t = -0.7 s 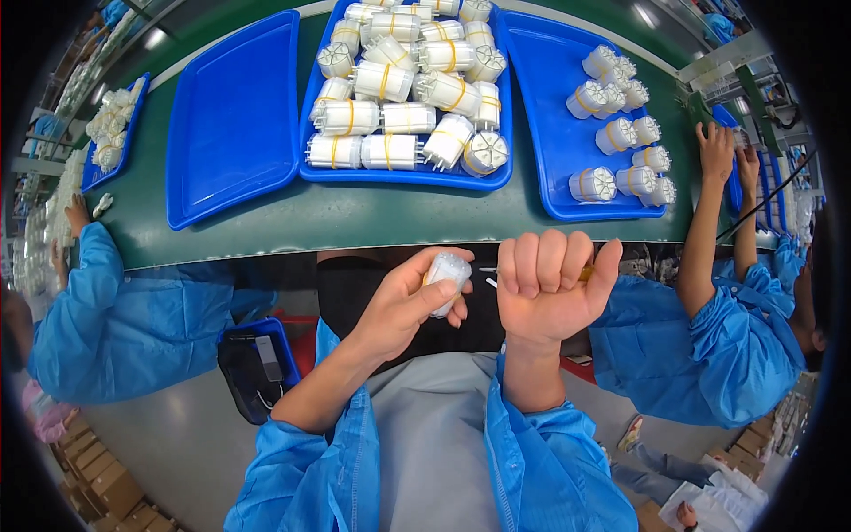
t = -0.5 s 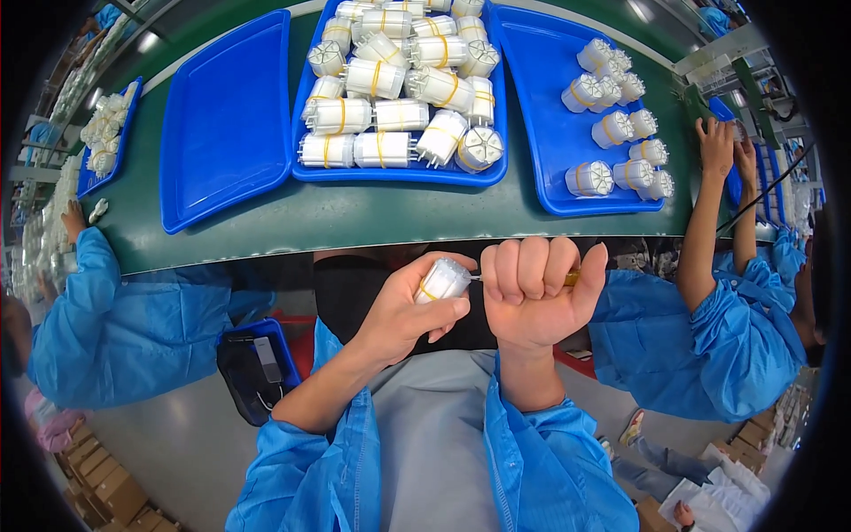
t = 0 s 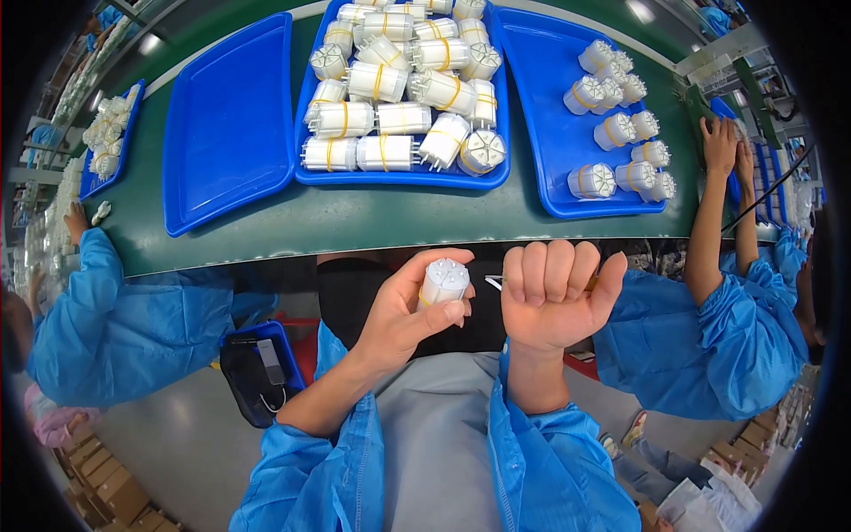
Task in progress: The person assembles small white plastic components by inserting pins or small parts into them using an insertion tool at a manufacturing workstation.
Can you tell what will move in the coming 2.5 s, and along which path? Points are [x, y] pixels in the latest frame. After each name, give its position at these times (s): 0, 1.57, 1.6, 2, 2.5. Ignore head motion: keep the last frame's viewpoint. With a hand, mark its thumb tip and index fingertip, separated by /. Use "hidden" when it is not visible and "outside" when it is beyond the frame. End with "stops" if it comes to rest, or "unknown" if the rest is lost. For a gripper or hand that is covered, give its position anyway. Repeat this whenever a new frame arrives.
yellow-handled metal insertion tool: [545, 279] [522, 273] [526, 274] [538, 285] [546, 279]
left hand: [462, 303]/[464, 258] [469, 305]/[470, 283] [468, 303]/[471, 280] [448, 288]/[471, 259] [451, 310]/[459, 258]
right hand: [625, 256]/[574, 297] [582, 232]/[543, 291] [590, 231]/[550, 289] [615, 249]/[569, 295] [612, 246]/[570, 290]

